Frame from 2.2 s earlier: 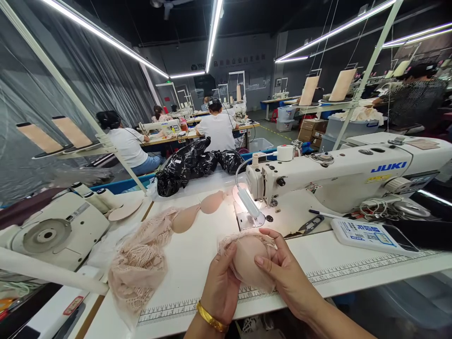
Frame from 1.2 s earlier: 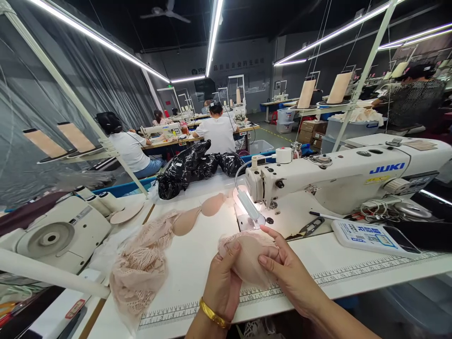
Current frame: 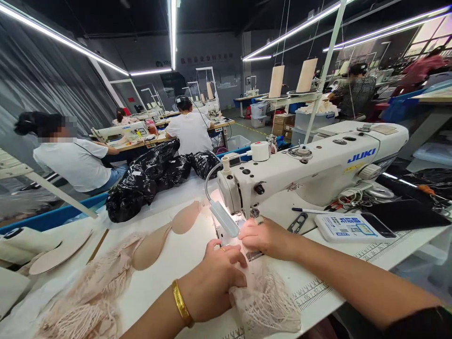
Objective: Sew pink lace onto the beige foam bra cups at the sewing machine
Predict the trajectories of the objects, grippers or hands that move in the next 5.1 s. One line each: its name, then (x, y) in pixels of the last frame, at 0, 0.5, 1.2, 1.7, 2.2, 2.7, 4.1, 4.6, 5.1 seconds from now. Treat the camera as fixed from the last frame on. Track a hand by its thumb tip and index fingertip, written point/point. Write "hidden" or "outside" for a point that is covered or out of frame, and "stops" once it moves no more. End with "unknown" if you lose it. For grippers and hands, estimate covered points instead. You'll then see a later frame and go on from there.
lace-covered beige bra cup: (256, 282) (264, 270) (264, 271) (255, 266) (247, 258) (243, 246) (240, 250) (235, 241) (237, 242)
left hand: (229, 294)/(237, 304) (246, 276)/(256, 284) (242, 283)/(253, 289) (236, 267)/(240, 274) (226, 258)/(228, 263) (224, 249)/(234, 250) (223, 266)/(236, 264) unknown

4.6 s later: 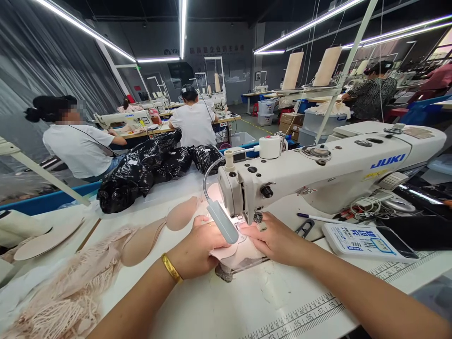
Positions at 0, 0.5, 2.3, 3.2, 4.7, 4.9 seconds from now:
lace-covered beige bra cup: (233, 245) (235, 246) (231, 243) (220, 234) (200, 246) (200, 243)
right hand: (254, 234)/(250, 244) (255, 232)/(251, 245) (254, 231)/(250, 234) (253, 248)/(253, 260) (253, 239)/(250, 246) (253, 239)/(250, 246)

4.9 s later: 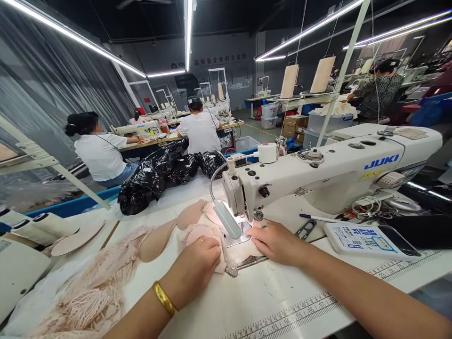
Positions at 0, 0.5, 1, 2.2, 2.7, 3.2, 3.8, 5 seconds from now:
pink lace piece: hidden hidden hidden hidden outside (182, 311) (209, 279) outside
black thread snips: (305, 230) (305, 230) (305, 230) (305, 230) (305, 230) (282, 244) (243, 268) (302, 229)
left hand: (215, 256)/(217, 267) (237, 236)/(242, 241) (238, 234)/(240, 240) (84, 279)/(77, 283) outside (193, 305)/(199, 263) (183, 301)/(191, 254) (222, 303)/(208, 297)

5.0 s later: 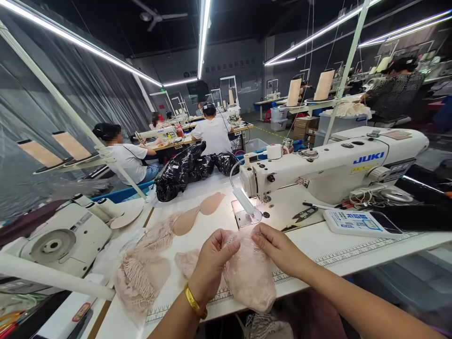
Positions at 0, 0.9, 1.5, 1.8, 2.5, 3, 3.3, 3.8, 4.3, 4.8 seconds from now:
beige foam bra cup: (185, 221) (188, 222) (237, 249) (240, 264) (235, 219) (239, 221) (240, 221) (240, 219) (244, 219) (247, 223)
pink lace piece: (249, 270) (240, 254) (241, 265) (248, 279) (219, 216) (216, 223) (216, 222) (217, 217) (220, 209) (217, 210)
left hand: (242, 241)/(232, 246) (189, 215)/(190, 220) (244, 240)/(244, 224) (248, 253)/(247, 244) (238, 234)/(238, 242) (247, 230)/(248, 237) (247, 229)/(251, 232) (248, 226)/(253, 227) (249, 220)/(253, 222) (245, 216)/(247, 219)
right hand: (251, 235)/(257, 245) (246, 227)/(250, 235) (245, 239)/(246, 241) (248, 241)/(245, 246) (255, 230)/(249, 239) (262, 225)/(254, 232) (262, 225)/(255, 232) (263, 223)/(256, 227) (265, 219)/(261, 225) (264, 220)/(259, 225)

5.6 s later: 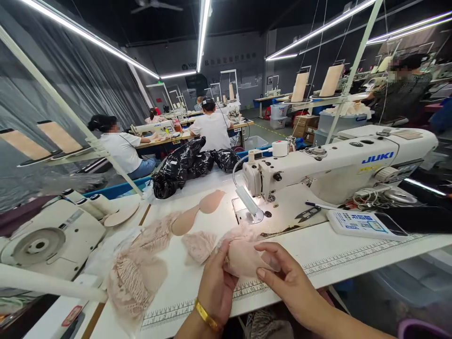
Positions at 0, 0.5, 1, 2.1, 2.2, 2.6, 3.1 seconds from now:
beige foam bra cup: (246, 258) (257, 252) (261, 249) (257, 239) (257, 239) (257, 236) (257, 233)
pink lace piece: (242, 241) (235, 249) (237, 241) (259, 269) (259, 268) (264, 265) (264, 260)
left hand: (228, 238)/(232, 236) (228, 234)/(235, 233) (249, 238)/(246, 231) (241, 254)/(249, 258) (240, 252)/(249, 256) (241, 250)/(250, 255) (241, 244)/(247, 248)
right hand: (259, 267)/(254, 249) (277, 265)/(274, 247) (276, 248)/(274, 225) (263, 217)/(263, 227) (265, 216)/(264, 226) (269, 217)/(263, 224) (267, 216)/(261, 220)

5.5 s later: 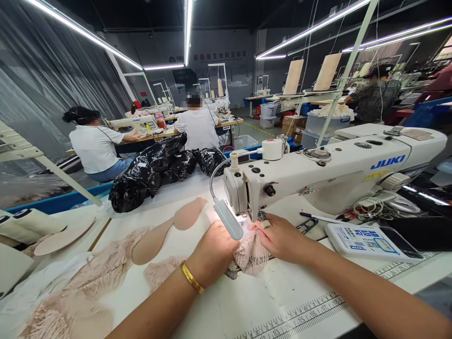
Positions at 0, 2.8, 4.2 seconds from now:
pink lace piece: (252, 254) (251, 245) hidden
left hand: (231, 242)/(236, 252) (225, 249)/(237, 251) (172, 241)/(178, 237)

